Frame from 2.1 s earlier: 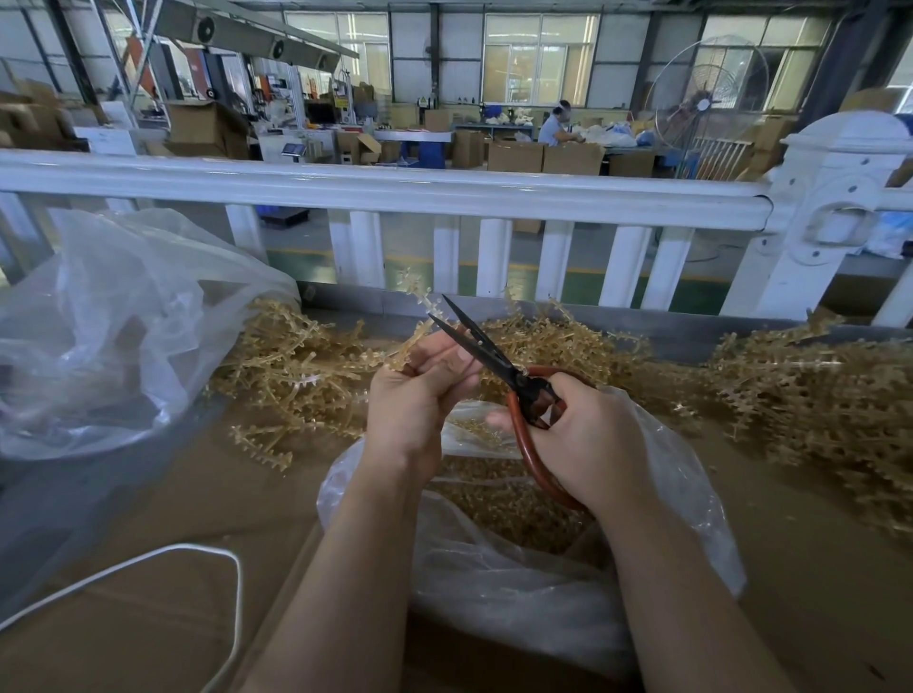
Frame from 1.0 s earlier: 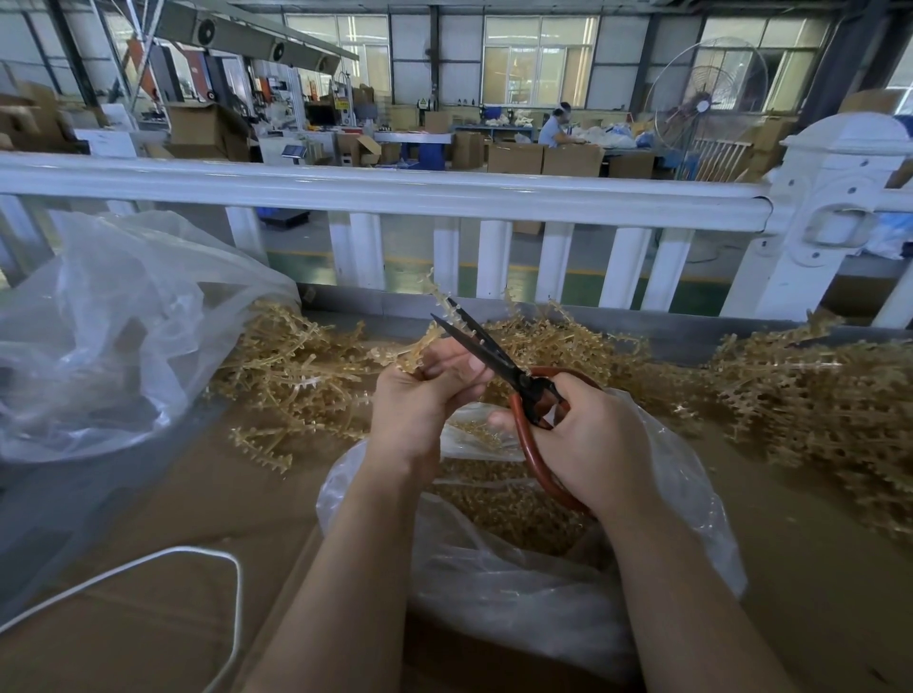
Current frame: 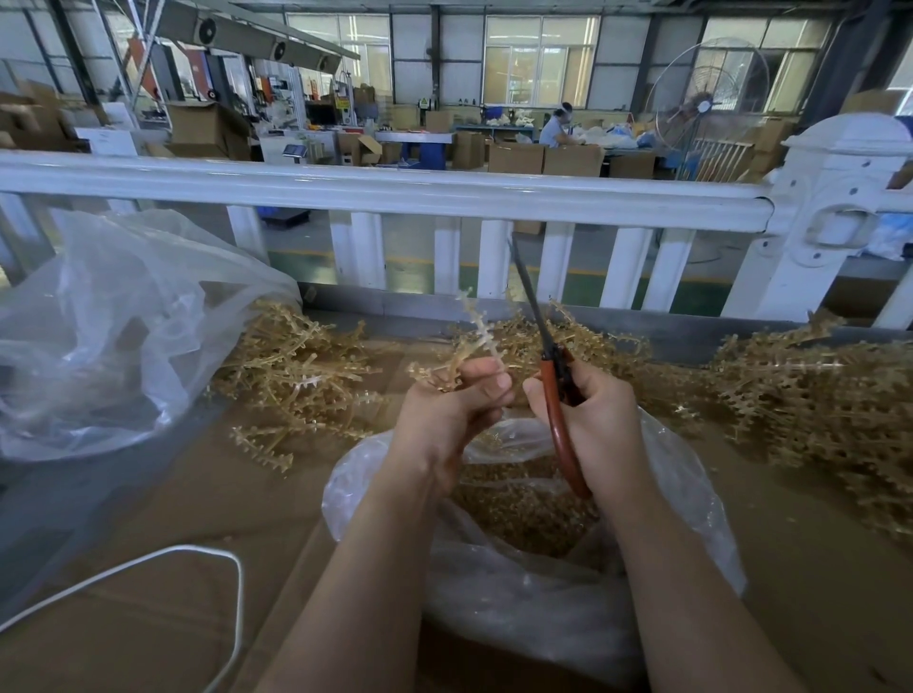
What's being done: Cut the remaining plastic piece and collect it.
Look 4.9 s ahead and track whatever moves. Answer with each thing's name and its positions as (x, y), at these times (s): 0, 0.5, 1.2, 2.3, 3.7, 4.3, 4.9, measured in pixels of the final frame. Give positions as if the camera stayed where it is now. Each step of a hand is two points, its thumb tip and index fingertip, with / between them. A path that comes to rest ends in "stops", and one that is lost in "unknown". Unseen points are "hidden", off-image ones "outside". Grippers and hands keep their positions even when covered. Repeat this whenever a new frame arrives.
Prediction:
red-handled scissors: (553, 360) (547, 362) (549, 362) (518, 392) stops
gold plastic branched sprig: (468, 350) (474, 359) (482, 379) (446, 364) (459, 408) (463, 408) (462, 393)
left hand: (512, 384)/(498, 367) (506, 379)/(484, 362) (494, 368)/(493, 380) (456, 367)/(465, 364) (471, 394)/(479, 386) (475, 391)/(490, 381) (460, 370)/(469, 369)
right hand: (522, 382)/(530, 394) (520, 391)/(525, 398) (512, 382)/(530, 394) (487, 421)/(515, 404) (482, 430)/(516, 412) (488, 425)/(512, 408) (491, 428)/(523, 411)

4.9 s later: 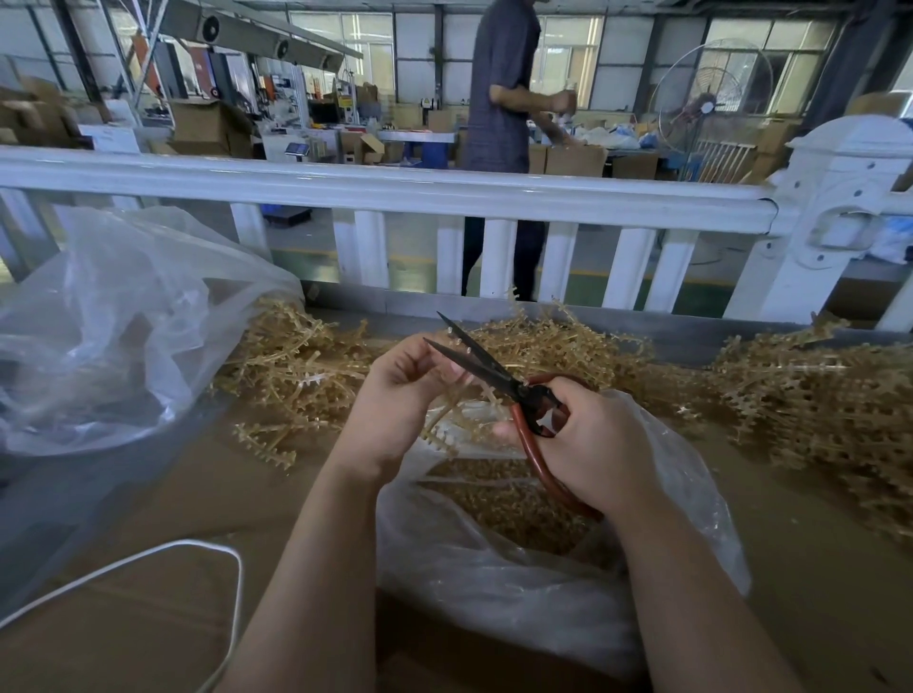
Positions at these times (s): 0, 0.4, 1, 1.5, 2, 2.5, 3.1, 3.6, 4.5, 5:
gold plastic branched sprig: (464, 391) (470, 397) (473, 392) (477, 389) (482, 391) stops
left hand: (461, 369)/(471, 368) (474, 383)/(483, 378) (463, 362)/(475, 357) (472, 354)/(483, 364) (475, 351)/(483, 363) (470, 355)/(483, 365) (480, 363)/(492, 359) (485, 357)/(492, 366) (478, 356)/(487, 366) (468, 347)/(476, 351)
right hand: (492, 426)/(524, 410) (508, 409)/(525, 408) (515, 405)/(530, 413) (517, 404)/(536, 419) (520, 402)/(541, 419) (518, 405)/(538, 417) (518, 403)/(540, 409) (524, 397)/(540, 413) stops

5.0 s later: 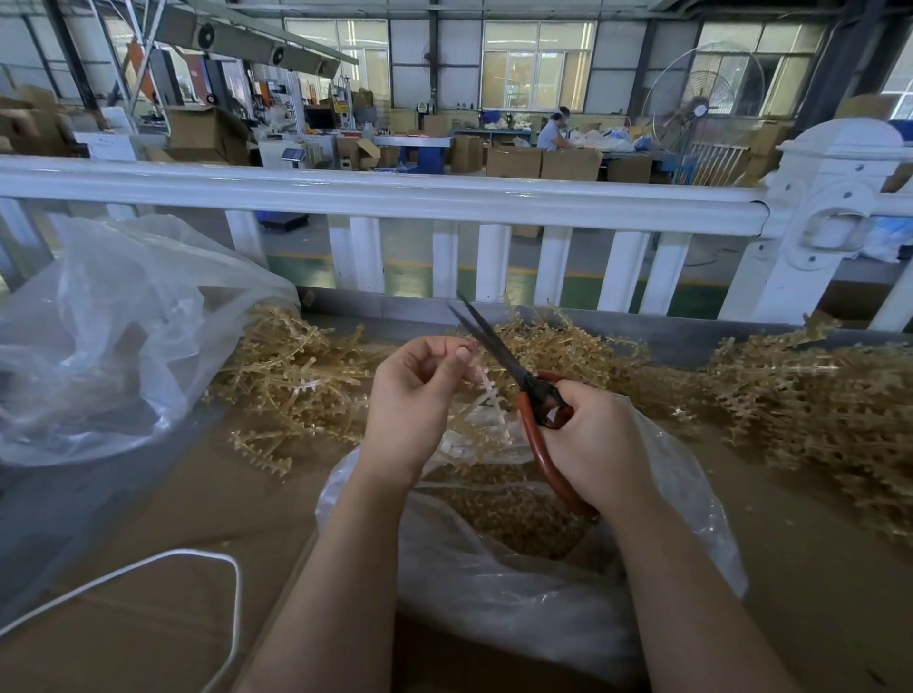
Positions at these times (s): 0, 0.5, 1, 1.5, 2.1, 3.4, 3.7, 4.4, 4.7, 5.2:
red-handled scissors: (531, 386) (532, 377) (605, 347) (603, 348) (562, 358) (520, 397) (519, 398) (520, 398) (521, 398) (524, 390)
gold plastic branched sprig: (482, 397) (498, 403) (518, 383) (516, 376) (462, 358) (427, 349) (428, 347) (429, 337) (431, 334) (443, 333)
left hand: (463, 353)/(471, 357) (489, 361)/(494, 362) (502, 372)/(502, 384) (518, 391)/(519, 402) (492, 374)/(489, 374) (468, 374)/(462, 365) (464, 371)/(459, 359) (464, 369)/(460, 363) (460, 361)/(465, 357) (461, 363)/(473, 363)
right hand: (518, 400)/(531, 418) (502, 405)/(511, 409) (555, 368)/(556, 374) (555, 367)/(557, 375) (523, 375)/(530, 394) (488, 425)/(519, 414) (484, 430)/(525, 427) (482, 430)/(527, 432) (481, 431)/(526, 435) (491, 425)/(528, 421)

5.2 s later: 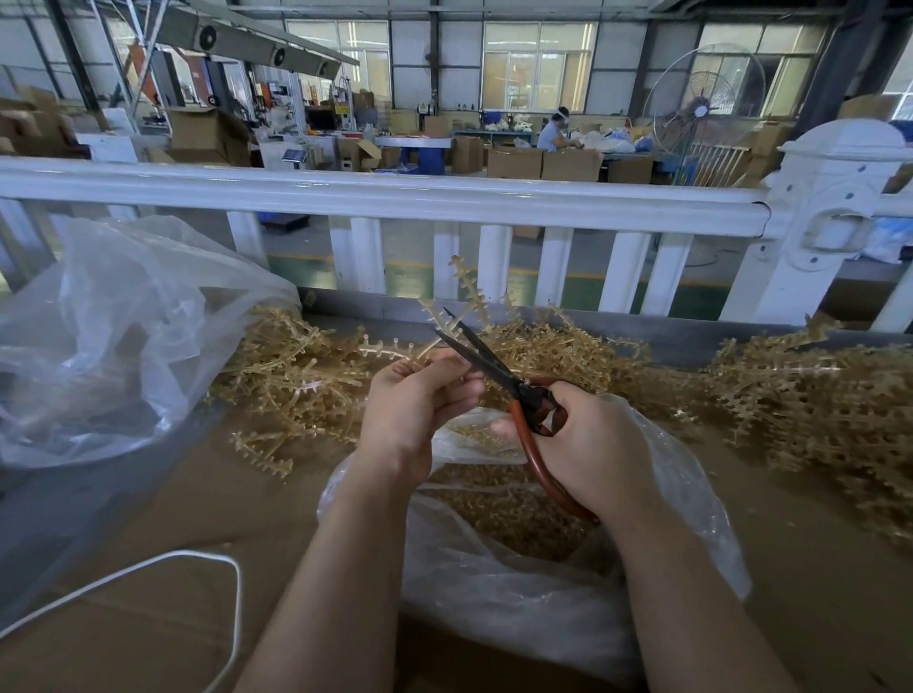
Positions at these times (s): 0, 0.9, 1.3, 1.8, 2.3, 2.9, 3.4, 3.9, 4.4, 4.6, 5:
gold plastic branched sprig: (442, 334) (442, 333) (406, 330) (447, 351) (451, 351) (454, 350) (456, 353) (457, 358) (457, 368) stops
left hand: (461, 364)/(473, 364) (452, 346)/(471, 354) (420, 337)/(435, 341) (461, 356)/(469, 366) (469, 359)/(476, 361) (465, 356)/(472, 357) (454, 348)/(460, 340) (463, 365)/(461, 362) (467, 376)/(470, 357) (469, 369)/(473, 359) (470, 373)/(473, 370)

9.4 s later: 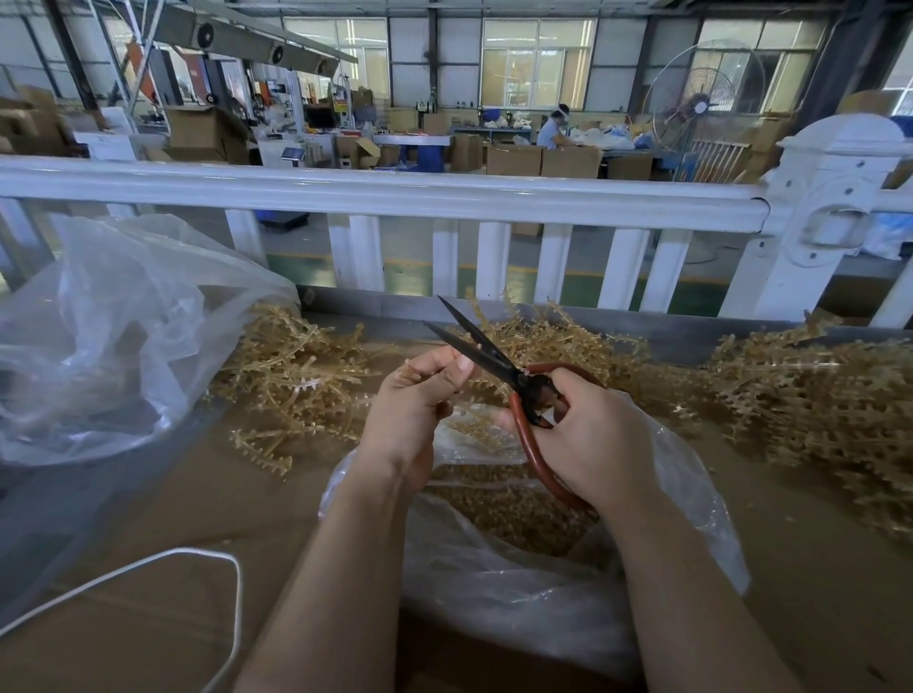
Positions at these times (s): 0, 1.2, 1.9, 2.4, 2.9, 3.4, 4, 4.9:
red-handled scissors: (524, 383) (524, 384) (524, 383) (522, 385) (523, 385) (527, 383) (532, 372) (586, 344)
gold plastic branched sprig: (469, 372) (464, 381) (466, 383) (465, 382) (466, 382) (470, 393) (489, 401) (520, 369)
left hand: (478, 360)/(477, 368) (456, 353)/(464, 346) (464, 358)/(468, 353) (461, 354)/(471, 348) (461, 354)/(469, 348) (462, 363)/(470, 363) (486, 369)/(492, 373) (540, 399)/(530, 401)
right hand: (496, 409)/(529, 407) (495, 406)/(534, 403) (499, 402)/(526, 400) (492, 416)/(532, 422) (492, 411)/(531, 415) (495, 405)/(518, 418) (500, 401)/(510, 408) (544, 363)/(550, 377)

